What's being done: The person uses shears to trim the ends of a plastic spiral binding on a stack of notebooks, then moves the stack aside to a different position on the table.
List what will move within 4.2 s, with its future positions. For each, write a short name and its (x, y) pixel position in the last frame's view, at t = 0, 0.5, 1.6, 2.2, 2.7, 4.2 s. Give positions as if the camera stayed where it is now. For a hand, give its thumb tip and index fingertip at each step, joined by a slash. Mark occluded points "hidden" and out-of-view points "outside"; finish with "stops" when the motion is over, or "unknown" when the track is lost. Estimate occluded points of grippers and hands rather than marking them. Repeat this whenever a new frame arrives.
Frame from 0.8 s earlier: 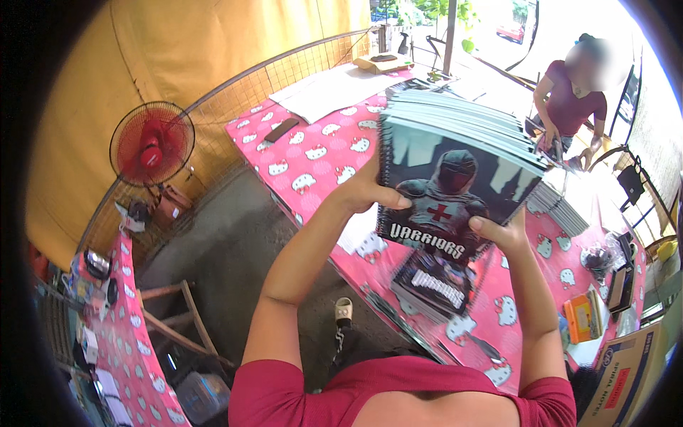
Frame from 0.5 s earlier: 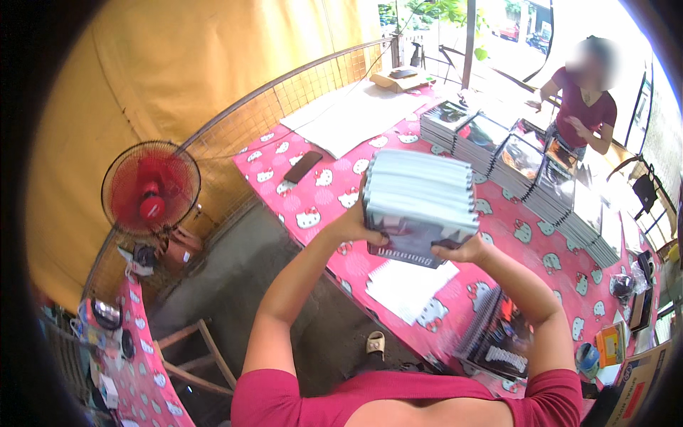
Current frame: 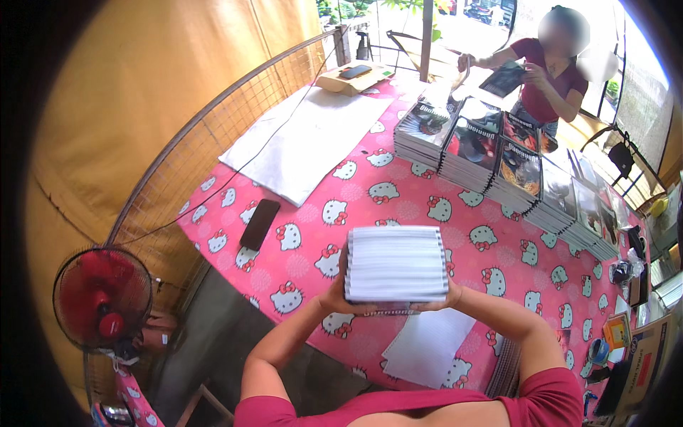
stack of spiral notebooks with knight cover: (396, 269) (392, 173) stops
stack of spiral notebooks with red samurai cover: (508, 368) (508, 368) (525, 360) (525, 343) (514, 344) (508, 214)
left hand: (363, 303)/(356, 255) (387, 151)/(391, 160) (523, 353)/(523, 353) (487, 368)/(507, 344) (477, 366)/(497, 312) (408, 350)/(386, 330)
right hand: (408, 304)/(423, 243) (411, 166)/(409, 172) (567, 349)/(532, 350) (527, 389)/(550, 339) (505, 370)/(516, 343) (447, 330)/(455, 308)

